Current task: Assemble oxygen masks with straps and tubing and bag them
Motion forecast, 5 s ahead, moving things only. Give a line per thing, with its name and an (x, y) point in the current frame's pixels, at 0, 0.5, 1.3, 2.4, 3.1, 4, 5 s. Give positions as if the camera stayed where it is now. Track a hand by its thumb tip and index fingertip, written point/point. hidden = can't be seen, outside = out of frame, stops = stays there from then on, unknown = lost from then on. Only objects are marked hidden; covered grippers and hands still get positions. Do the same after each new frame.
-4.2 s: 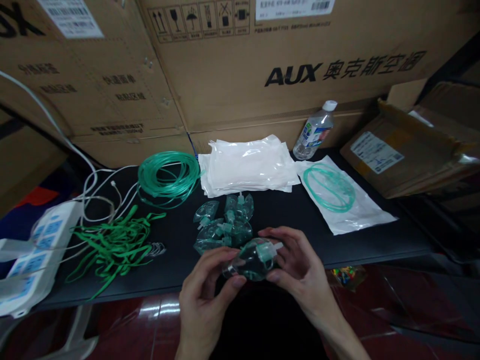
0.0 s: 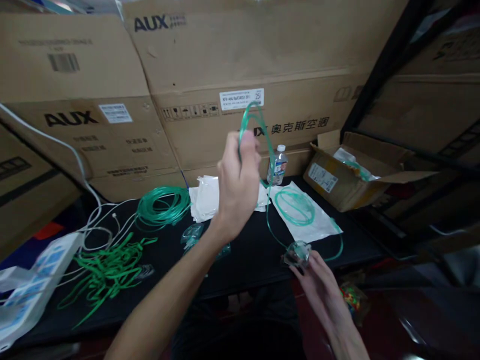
clear green oxygen mask: (298, 255) (288, 248) (297, 258) (302, 261) (293, 255) (281, 259) (274, 260)
green oxygen tube: (269, 185) (274, 211) (277, 221) (285, 224) (278, 218) stops
left hand: (247, 139)/(255, 157) (260, 207)/(265, 218) (256, 224)/(255, 231) (280, 252)/(283, 248) (265, 255)/(272, 248) (260, 260)/(263, 256) (263, 265)/(264, 263)
right hand: (310, 257)/(308, 253) (299, 251)/(298, 253) (310, 255)/(309, 257) (312, 259)/(304, 248) (283, 255)/(281, 246) (276, 270)/(269, 254) (274, 270)/(263, 257)

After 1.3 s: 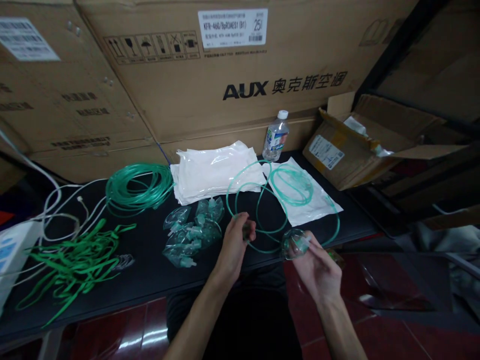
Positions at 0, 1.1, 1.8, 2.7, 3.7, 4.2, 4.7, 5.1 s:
clear green oxygen mask: (294, 244) (300, 249) (292, 246) (278, 250) (271, 253) (266, 256) (275, 259) (274, 255)
left hand: (250, 210)/(249, 217) (276, 238)/(279, 234) (260, 244)/(268, 237) (254, 251)/(258, 246) (258, 258)/(259, 255) (255, 259)/(258, 259) (254, 256)/(257, 253) (232, 252)/(230, 252)
right hand: (309, 242)/(308, 243) (314, 248)/(302, 233) (282, 246)/(279, 234) (272, 261)/(265, 245) (271, 263)/(259, 251) (269, 264)/(256, 257) (265, 261)/(255, 249) (265, 259)/(262, 247)

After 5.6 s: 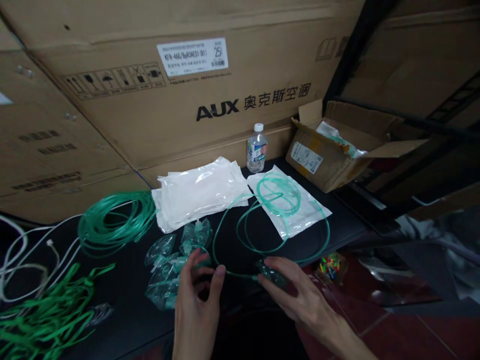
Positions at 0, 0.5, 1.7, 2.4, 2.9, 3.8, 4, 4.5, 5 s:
clear green oxygen mask: (271, 272) (299, 261) hidden (330, 245) (309, 248) (277, 285) (294, 278) (262, 280) (253, 279)
green oxygen tube: (267, 222) (279, 223) (280, 234) (287, 263) (268, 269) (252, 304) (260, 292) (247, 306) (238, 294)
left hand: (220, 263)/(203, 249) (242, 214)/(244, 214) (248, 234)/(248, 226) (258, 251)/(268, 250) (246, 257)/(255, 263) (261, 248)/(262, 248) (265, 253)/(262, 251) (247, 267)/(256, 268) (250, 271)/(250, 266)
right hand: (277, 283)/(259, 280) (300, 270)/(289, 266) unknown

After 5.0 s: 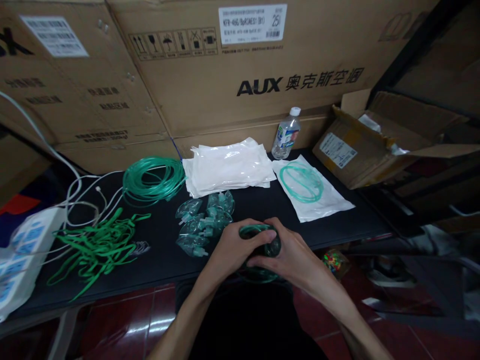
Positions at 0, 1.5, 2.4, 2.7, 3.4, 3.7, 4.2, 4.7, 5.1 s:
clear green oxygen mask: (271, 244) (315, 242) (331, 275) (367, 300) (310, 295) (300, 257) (288, 245) (290, 233) (286, 224)
green oxygen tube: (258, 252) (296, 240) (312, 273) (335, 289) (286, 307) (280, 265) (275, 252) (273, 243) (274, 238)
white and clear packaging pouch: (229, 166) (229, 167) (271, 200) (269, 202) (267, 201) (260, 189) (247, 186) (271, 186) (271, 187)
left hand: (274, 234)/(271, 232) (198, 151)/(193, 148) (249, 222)/(246, 234) (258, 246)/(251, 247) (257, 233)/(262, 230) (261, 230)/(264, 229) (274, 235)/(276, 234) (278, 242)/(281, 238) (281, 238)/(282, 238)
right hand: (252, 261)/(258, 231) (302, 230)/(293, 226) (319, 262)/(311, 253) (348, 288)/(329, 251) (309, 321)/(268, 255) (287, 245)/(285, 217) (274, 231)/(280, 207) (279, 222)/(279, 208) (275, 219)/(281, 210)

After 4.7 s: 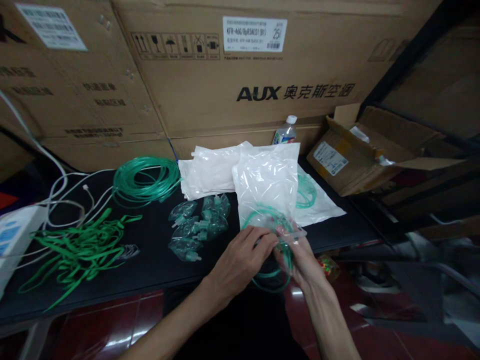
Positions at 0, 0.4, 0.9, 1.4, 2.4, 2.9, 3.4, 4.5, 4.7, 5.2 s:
clear green oxygen mask: (285, 238) (281, 229) (279, 223) (281, 210) (274, 204) (302, 200) (319, 188) (314, 191) (316, 184) (317, 182)
green oxygen tube: (269, 248) (268, 243) (270, 229) (275, 215) (269, 202) (298, 194) (317, 182) (311, 186) (313, 181) (313, 177)
white and clear packaging pouch: (269, 190) (269, 191) (269, 193) (279, 186) (269, 196) (295, 198) (310, 189) (307, 194) (310, 187) (312, 184)
left hand: (274, 246)/(277, 243) (277, 243)/(277, 243) (272, 226)/(275, 225) (273, 233)/(275, 235) (283, 233)/(286, 232) (325, 268)/(322, 267) (339, 236)/(330, 229) (300, 209)/(292, 187) (300, 194)/(291, 177) (295, 193)/(288, 178)
right hand: (275, 226)/(275, 213) (271, 224)/(277, 214) (277, 228)/(275, 225) (287, 212)/(285, 212) (279, 223)/(282, 209) (309, 224)/(307, 201) unknown

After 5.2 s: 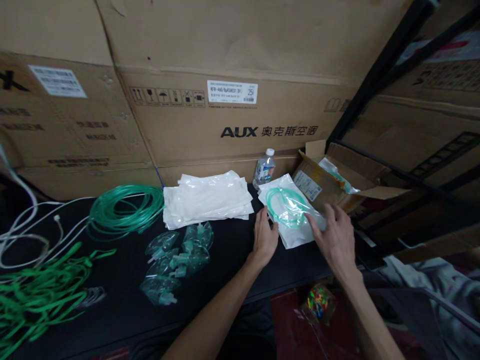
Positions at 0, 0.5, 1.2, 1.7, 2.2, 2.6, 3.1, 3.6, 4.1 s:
left hand: (277, 219)/(270, 205) (272, 225)/(273, 209) (292, 225)/(291, 210) unknown
right hand: (306, 213)/(318, 202) (277, 209)/(282, 194) (283, 207)/(287, 192) (275, 259)/(269, 235) (278, 251)/(266, 240) (331, 254)/(325, 257) (301, 229)/(298, 232) (318, 232)/(313, 217) (316, 236)/(312, 228)

